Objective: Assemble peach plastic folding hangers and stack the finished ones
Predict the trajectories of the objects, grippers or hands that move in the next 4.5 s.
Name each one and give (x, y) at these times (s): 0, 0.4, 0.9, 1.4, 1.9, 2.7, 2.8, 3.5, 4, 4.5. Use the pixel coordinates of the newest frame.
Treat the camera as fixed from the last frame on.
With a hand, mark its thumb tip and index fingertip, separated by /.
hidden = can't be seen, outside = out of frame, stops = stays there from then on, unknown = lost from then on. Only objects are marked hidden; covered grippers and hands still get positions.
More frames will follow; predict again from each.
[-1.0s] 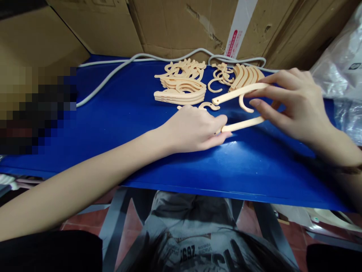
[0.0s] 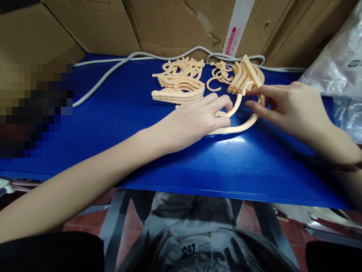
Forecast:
peach plastic folding hanger: (249, 110) (247, 110) (246, 112) (242, 111) (238, 114) (237, 134) (239, 138) (243, 156) (238, 156) (238, 157)
small curved peach hanger clip: (179, 107) (179, 107) (179, 107) (179, 107) (179, 107) (179, 107) (179, 107) (179, 107) (179, 107) (207, 115)
left hand: (216, 117)/(222, 129) (207, 119)/(221, 131) (223, 130)/(221, 133) (222, 132)/(230, 132) (226, 134)/(230, 133) (229, 146)/(237, 145) (230, 148)/(236, 149) (227, 153)/(233, 159) (234, 144)/(234, 144) (233, 154)/(230, 142)
right hand: (247, 102)/(245, 95) (249, 100)/(246, 101) (247, 102)/(242, 99) (245, 106)/(240, 100) (240, 109)/(232, 108) (232, 114)/(227, 108) (233, 114)/(223, 104) (232, 118)/(214, 105) (231, 118)/(209, 112) (227, 117)/(218, 120)

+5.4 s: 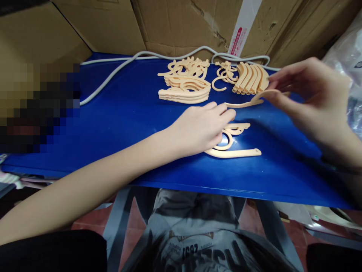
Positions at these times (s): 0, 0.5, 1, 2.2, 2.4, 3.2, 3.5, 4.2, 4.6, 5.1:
peach plastic folding hanger: (226, 141) (226, 140) (225, 128) (227, 118) (228, 119) (226, 117) (228, 118) (236, 125) (238, 131) (235, 128)
small curved peach hanger clip: (253, 101) (278, 98) hidden (263, 113) (263, 114) (260, 116) hidden hidden hidden (247, 119)
left hand: (217, 127)/(225, 123) (242, 164)/(237, 146) (234, 139)/(230, 140) (243, 125)/(229, 127) (243, 124)/(230, 127) (242, 123)/(237, 126) (243, 121)/(242, 122) (246, 129)/(238, 135) (254, 148)/(237, 135) (252, 147)/(237, 132)
right hand: (258, 95)/(267, 84) (280, 69)/(269, 75) unknown

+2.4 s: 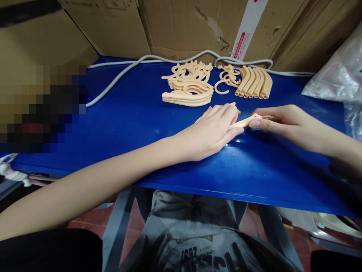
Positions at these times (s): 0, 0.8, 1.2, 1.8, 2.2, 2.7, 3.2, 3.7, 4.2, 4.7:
peach plastic folding hanger: (230, 122) (228, 120) (230, 120) (238, 128) (240, 134) (237, 131) (230, 144) (233, 144) (231, 142) (229, 131)
small curved peach hanger clip: (266, 117) (262, 120) hidden hidden hidden (249, 122) (248, 135) (246, 148) (248, 153) (232, 133)
left hand: (245, 127)/(232, 130) (244, 126)/(239, 129) (245, 124)/(244, 125) (248, 132)/(240, 138) (256, 152)/(239, 137) (254, 150)/(239, 134) (242, 146)/(233, 133) (232, 137)/(235, 129) (226, 131)/(230, 124) (221, 126)/(230, 123)

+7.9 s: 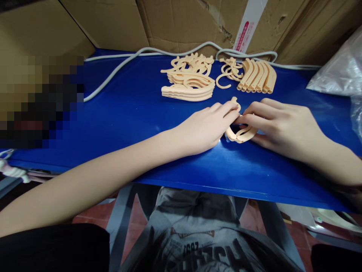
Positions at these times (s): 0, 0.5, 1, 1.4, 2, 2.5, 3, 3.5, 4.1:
right hand: (243, 127)/(238, 126) (242, 127)/(237, 126) (241, 127)/(236, 128) (241, 127)/(236, 126) (242, 127)/(234, 125) (241, 127)/(234, 124) (242, 127)/(236, 124) (243, 128)/(234, 124) (242, 135)/(238, 132)

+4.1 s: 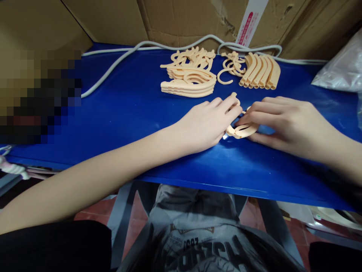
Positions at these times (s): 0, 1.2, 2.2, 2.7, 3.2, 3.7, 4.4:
peach plastic folding hanger: (238, 121) (248, 145) (239, 137) (253, 117) (256, 109) (224, 89) (190, 69)
small curved peach hanger clip: (243, 127) (260, 149) (250, 139) (264, 112) (266, 98) hidden hidden
left hand: (217, 121)/(237, 110) (220, 127)/(236, 127) (218, 111)/(245, 99) (256, 142)/(242, 106) (253, 141)/(253, 82) unknown
right hand: (244, 133)/(240, 129) (253, 140)/(249, 153) (251, 129)/(243, 124) (269, 86)/(262, 96) (266, 91)/(271, 115) (269, 82)/(254, 101) (245, 116)/(238, 120)

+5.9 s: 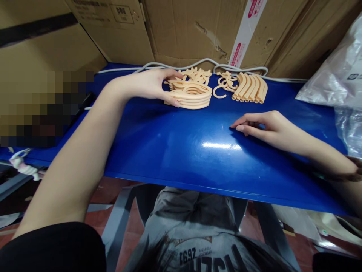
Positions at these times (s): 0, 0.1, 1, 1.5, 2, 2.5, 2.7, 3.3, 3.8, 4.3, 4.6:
left hand: (173, 108)/(182, 77) (173, 107)/(182, 77) (171, 80)/(175, 74) (172, 88)/(175, 83) (170, 89)/(175, 83) (169, 90)/(176, 83) (171, 91)/(177, 85) (173, 92)/(178, 85) (172, 91)/(175, 85) (175, 91)/(178, 82) (175, 91)/(178, 82)

